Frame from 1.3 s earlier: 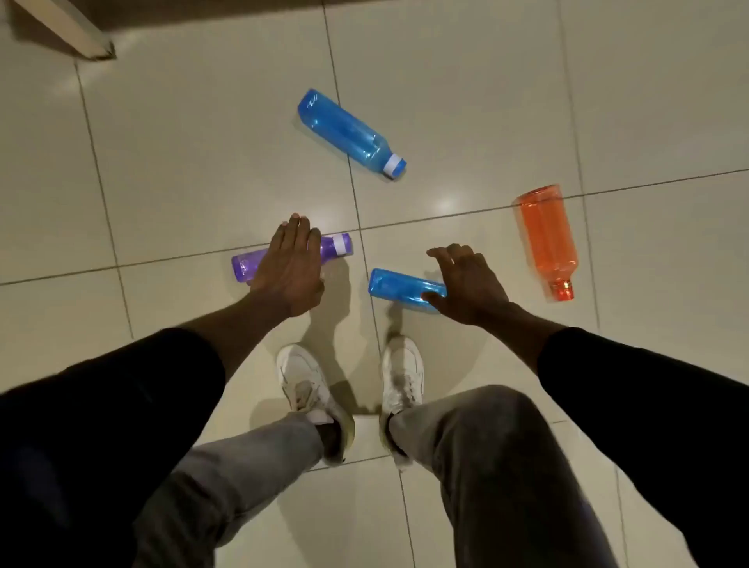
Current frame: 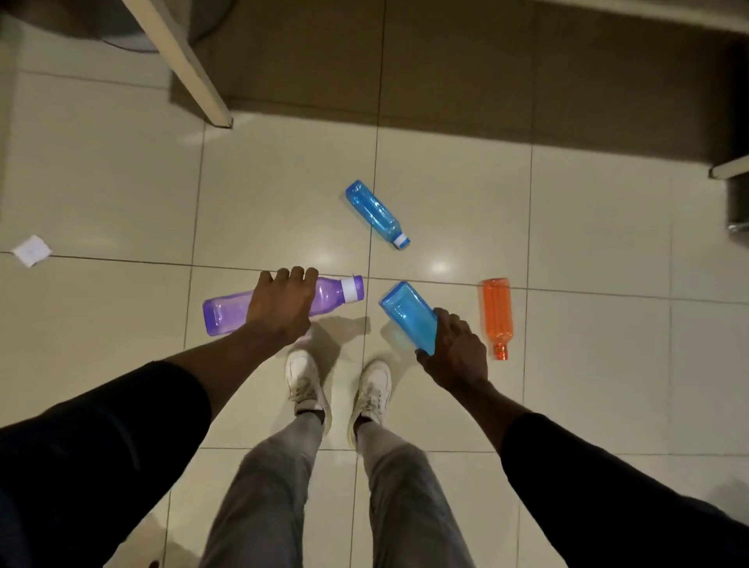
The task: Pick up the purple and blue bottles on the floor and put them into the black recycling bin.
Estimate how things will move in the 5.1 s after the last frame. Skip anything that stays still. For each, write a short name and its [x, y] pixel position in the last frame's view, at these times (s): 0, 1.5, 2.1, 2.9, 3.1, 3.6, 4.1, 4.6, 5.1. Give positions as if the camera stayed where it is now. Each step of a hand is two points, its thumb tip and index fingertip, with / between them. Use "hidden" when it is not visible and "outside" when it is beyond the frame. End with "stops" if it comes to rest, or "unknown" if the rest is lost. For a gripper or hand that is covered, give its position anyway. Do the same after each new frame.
purple bottle with white neck band: [284, 303] outside outside outside outside outside outside outside outside
blue bottle with white neck band: [431, 336] [134, 115] outside outside outside outside outside outside outside
left hand: [298, 321]/[303, 280] outside outside outside outside outside outside outside outside
right hand: [415, 354]/[434, 316] outside outside outside outside outside outside outside outside

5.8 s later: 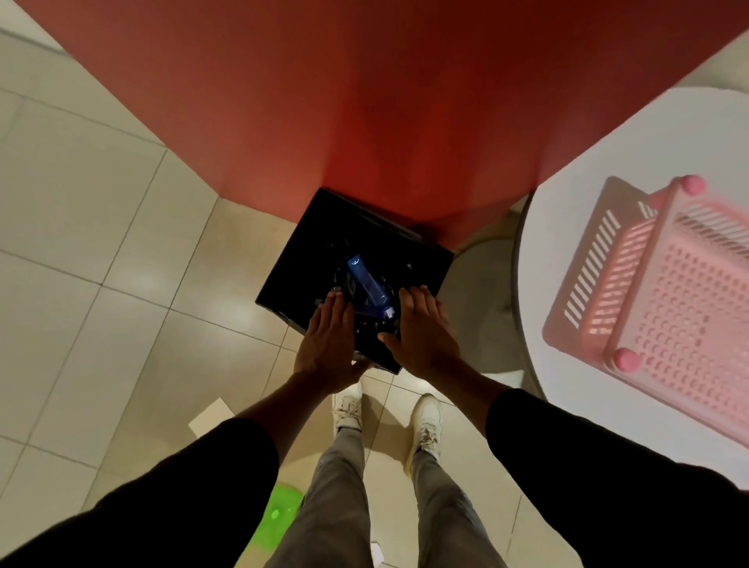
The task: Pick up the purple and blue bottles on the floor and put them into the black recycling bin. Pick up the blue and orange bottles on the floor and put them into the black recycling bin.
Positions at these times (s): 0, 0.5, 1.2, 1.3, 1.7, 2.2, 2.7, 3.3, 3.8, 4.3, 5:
left hand: [375, 362]/[347, 301] [406, 443]/[416, 362] outside/[621, 560] outside outside outside outside outside outside outside outside
right hand: [382, 338]/[409, 294] [439, 421]/[483, 383] outside outside outside outside outside outside outside outside outside

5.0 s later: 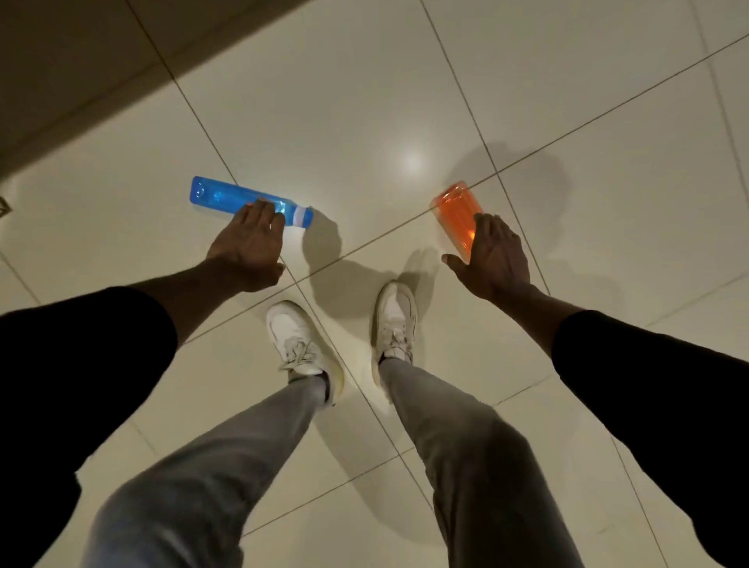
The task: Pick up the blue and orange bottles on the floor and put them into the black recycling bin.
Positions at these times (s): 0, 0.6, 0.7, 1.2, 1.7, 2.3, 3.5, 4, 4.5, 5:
blue bottle with white neck band: [249, 201] [251, 206] [253, 211] [266, 240] [231, 296] outside outside hidden outside hidden
orange bottle: [470, 232] [471, 216] [469, 229] [467, 239] [499, 296] [374, 355] hidden hidden hidden hidden
left hand: [285, 263]/[275, 210] [253, 228]/[255, 194] [256, 229]/[258, 201] [259, 256]/[259, 225] [237, 328]/[204, 275] outside unknown
right hand: [444, 259]/[477, 224] [455, 231]/[472, 198] [459, 230]/[473, 197] [454, 255]/[467, 200] [465, 333]/[494, 228] [254, 544]/[190, 201] unknown

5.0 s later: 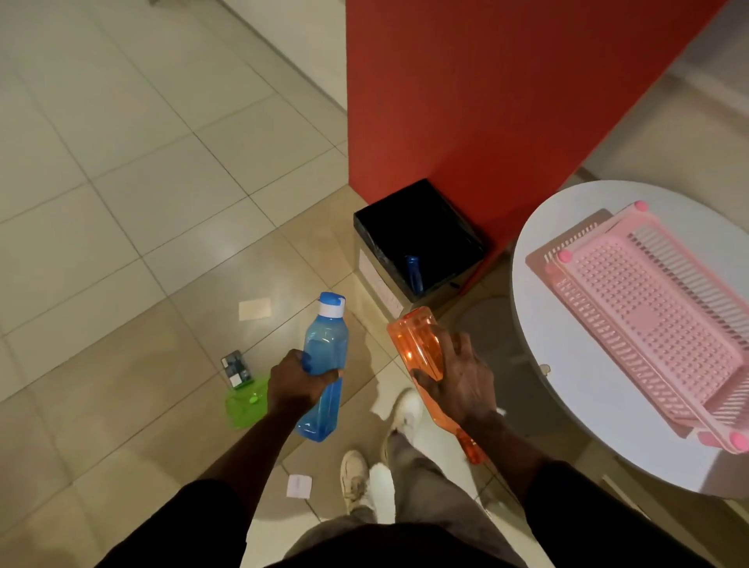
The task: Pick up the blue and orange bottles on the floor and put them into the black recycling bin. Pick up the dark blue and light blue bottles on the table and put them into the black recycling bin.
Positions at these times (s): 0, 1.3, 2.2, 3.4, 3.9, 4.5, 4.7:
blue bottle with white neck band: [323, 368] [374, 249] [392, 260] [391, 267] stops
orange bottle: [435, 381] [436, 309] [435, 277] [405, 270] stops
left hand: [343, 366]/[311, 360] [393, 187]/[373, 193] [413, 215]/[390, 220] [395, 218]/[414, 192] [413, 242]/[452, 221] [429, 336]/[487, 319] [443, 400]/[507, 389]
right hand: [412, 361]/[437, 328] [425, 201]/[452, 200] [430, 208]/[452, 198] [429, 212]/[455, 209] [443, 246]/[479, 262] [461, 365]/[496, 402] [472, 443]/[505, 489]

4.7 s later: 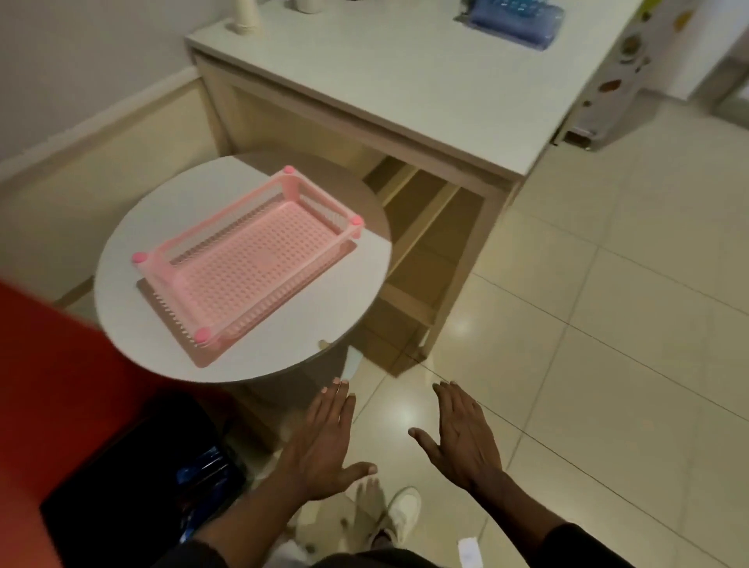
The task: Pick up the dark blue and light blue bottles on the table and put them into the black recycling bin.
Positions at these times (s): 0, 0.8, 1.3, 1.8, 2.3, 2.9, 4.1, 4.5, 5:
dark blue textured bottle with metal cap: [511, 21] [511, 21] [511, 21] [511, 21] [511, 21] [511, 21] [508, 12] [531, 9] [576, 28]
light blue curvy bottle: [513, 4] [513, 4] [513, 4] [513, 4] [513, 4] [513, 4] outside outside outside
left hand: [382, 464]/[353, 390] [569, 342]/[566, 294] [629, 277]/[619, 238] [666, 232]/[642, 197] [673, 139]/[656, 98] [621, 6]/outside [544, 16]/outside outside [612, 28]/[610, 10]
right hand: [412, 425]/[437, 385] [590, 341]/[627, 337] [655, 279]/[694, 279] [687, 239]/[712, 226] [687, 131]/[701, 119] outside outside outside outside

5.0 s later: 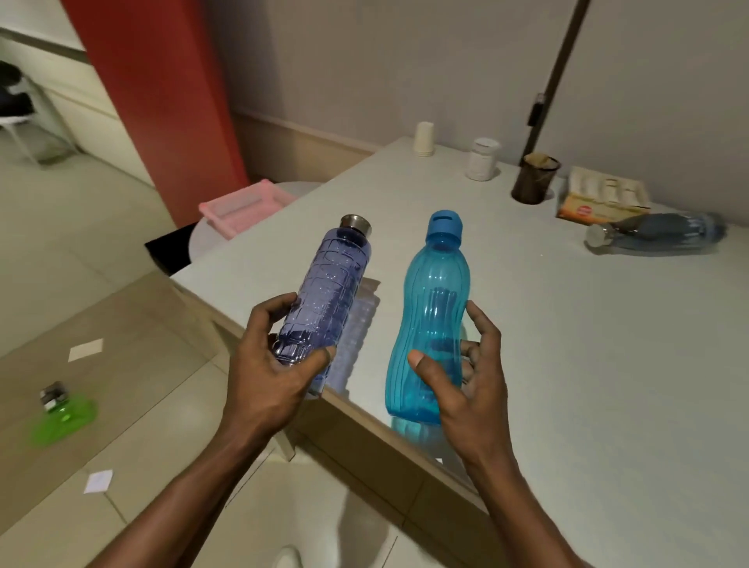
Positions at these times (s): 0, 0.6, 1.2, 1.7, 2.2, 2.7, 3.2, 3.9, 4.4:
dark blue textured bottle with metal cap: [324, 299] [51, 339] [35, 380] [42, 350] [59, 314] [87, 268] [124, 229] [151, 219] [171, 231]
light blue curvy bottle: [429, 320] [140, 340] [96, 356] [106, 317] [116, 288] [118, 257] [143, 227] [156, 210] [180, 216]
left hand: [332, 352]/[298, 299] [51, 387]/[11, 343] [36, 409]/[6, 380] [47, 365]/[20, 349] [54, 322]/[44, 313] [82, 272]/[78, 261] [118, 232]/[114, 225] [148, 216]/[143, 218] [172, 229]/[163, 233]
right hand: [418, 358]/[468, 305] [113, 382]/[173, 325] [78, 376]/[125, 340] [88, 327]/[129, 309] [106, 296]/[140, 287] [114, 259]/[147, 261] [138, 231]/[167, 240] [156, 217]/[179, 224] [182, 233]/[202, 230]

